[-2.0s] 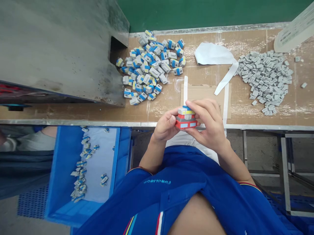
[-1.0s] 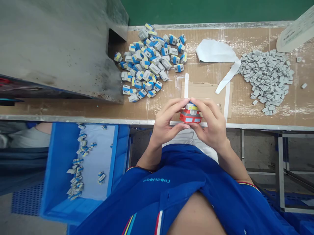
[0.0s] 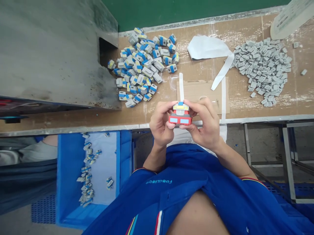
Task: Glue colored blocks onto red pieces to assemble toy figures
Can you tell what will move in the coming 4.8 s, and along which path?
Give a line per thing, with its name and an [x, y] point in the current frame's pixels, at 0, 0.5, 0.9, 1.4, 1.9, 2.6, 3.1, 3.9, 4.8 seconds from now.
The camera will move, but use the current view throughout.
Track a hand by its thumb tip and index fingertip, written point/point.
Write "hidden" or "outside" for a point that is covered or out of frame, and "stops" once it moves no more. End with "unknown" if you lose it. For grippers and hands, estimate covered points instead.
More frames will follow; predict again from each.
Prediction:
red toy figure with blue and yellow head: [180, 114] [184, 121] [181, 125] [177, 124] [172, 124] [161, 120] [160, 124] [166, 116] [160, 83]
left hand: [172, 128]/[176, 103] [180, 133]/[180, 110] [180, 136]/[179, 111] [178, 136]/[179, 111] [172, 135]/[174, 111] [154, 130]/[165, 110] [155, 133]/[165, 112] [174, 127]/[170, 106] [176, 100]/[171, 72]
right hand: [180, 127]/[180, 101] [189, 132]/[186, 108] [189, 133]/[187, 110] [185, 133]/[184, 110] [179, 131]/[178, 111] [164, 129]/[162, 113] [165, 133]/[163, 114] [175, 121]/[164, 111] [231, 110]/[227, 107]

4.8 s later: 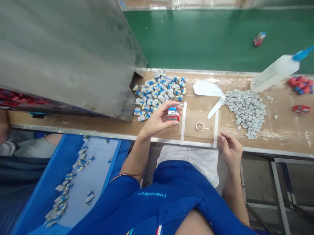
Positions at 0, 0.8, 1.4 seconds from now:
red toy figure with blue and yellow head: [173, 115] [183, 68] [192, 25]
left hand: [180, 124]/[180, 105] [201, 51]/[190, 41] [143, 108]/[147, 99]
right hand: [220, 137]/[218, 134] [223, 129]/[220, 127] [219, 130]/[216, 128]

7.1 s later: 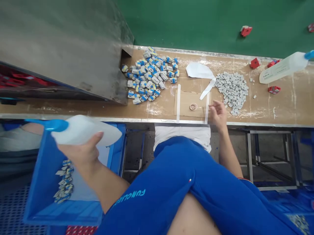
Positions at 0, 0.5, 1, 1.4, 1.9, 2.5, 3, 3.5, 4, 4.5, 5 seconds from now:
white glue bottle with blue nozzle: [83, 131] [158, 111] [169, 109] [172, 109] [173, 109] [174, 106] stops
left hand: [106, 131]/[78, 119] [170, 117]/[158, 105] [172, 117]/[169, 107] [173, 117]/[173, 107] [173, 116]/[173, 105] [176, 114]/[174, 101] [176, 114]/[174, 101] stops
right hand: [213, 105]/[215, 100] [200, 107]/[198, 106] [207, 103]/[202, 104] [208, 104]/[203, 105] [205, 104]/[200, 105] stops

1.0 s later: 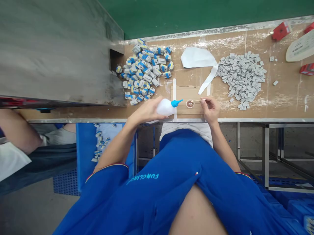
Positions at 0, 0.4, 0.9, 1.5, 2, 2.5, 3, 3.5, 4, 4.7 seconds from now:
white glue bottle with blue nozzle: [165, 108] [168, 107] [169, 107] [169, 104] stops
left hand: [166, 118]/[164, 107] [168, 116]/[168, 105] [168, 116]/[167, 104] [169, 114]/[167, 100] stops

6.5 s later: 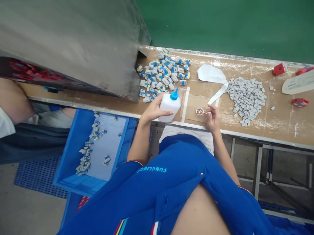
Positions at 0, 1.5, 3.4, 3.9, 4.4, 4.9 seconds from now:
white glue bottle with blue nozzle: [170, 106] [143, 32] [147, 47] stops
red toy body piece: hidden hidden [52, 83] [166, 114] [175, 108] [185, 113]
left hand: [174, 114]/[171, 100] [150, 40]/[137, 26] [58, 75]/[57, 72] [163, 117]/[168, 107] [172, 102]/[177, 101] [189, 119]/[189, 110]
right hand: [208, 113]/[206, 107] [213, 110]/[209, 107] [219, 111]/[217, 109] [217, 112]/[215, 109] [214, 111]/[212, 110] [211, 116]/[210, 112]

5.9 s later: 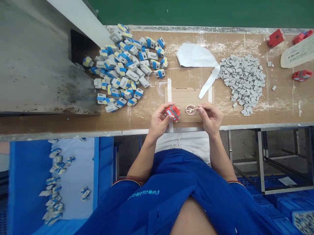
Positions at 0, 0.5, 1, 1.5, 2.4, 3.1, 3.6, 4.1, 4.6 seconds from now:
thin glue applicator stick: [195, 109] [192, 110] [198, 107] [198, 107] [188, 112] [188, 112] [195, 112] stops
red toy body piece: [173, 113] [172, 112] [176, 114] [179, 114] [179, 115] [179, 115] [178, 116] [179, 117] [180, 120]
left hand: [174, 116]/[174, 105] [180, 122]/[174, 104] [181, 124]/[175, 108] [185, 125]/[179, 110] [186, 125]/[181, 110] [186, 126]/[181, 110] [184, 128]/[179, 111] [185, 130]/[180, 113] [185, 132]/[184, 113]
right hand: [199, 108]/[196, 109] [192, 110]/[189, 113] [206, 104]/[204, 104] [207, 103]/[206, 104] [192, 111]/[190, 112] [194, 111]/[192, 112] [220, 105]/[219, 99] [230, 102]/[228, 104] [189, 127]/[189, 123]

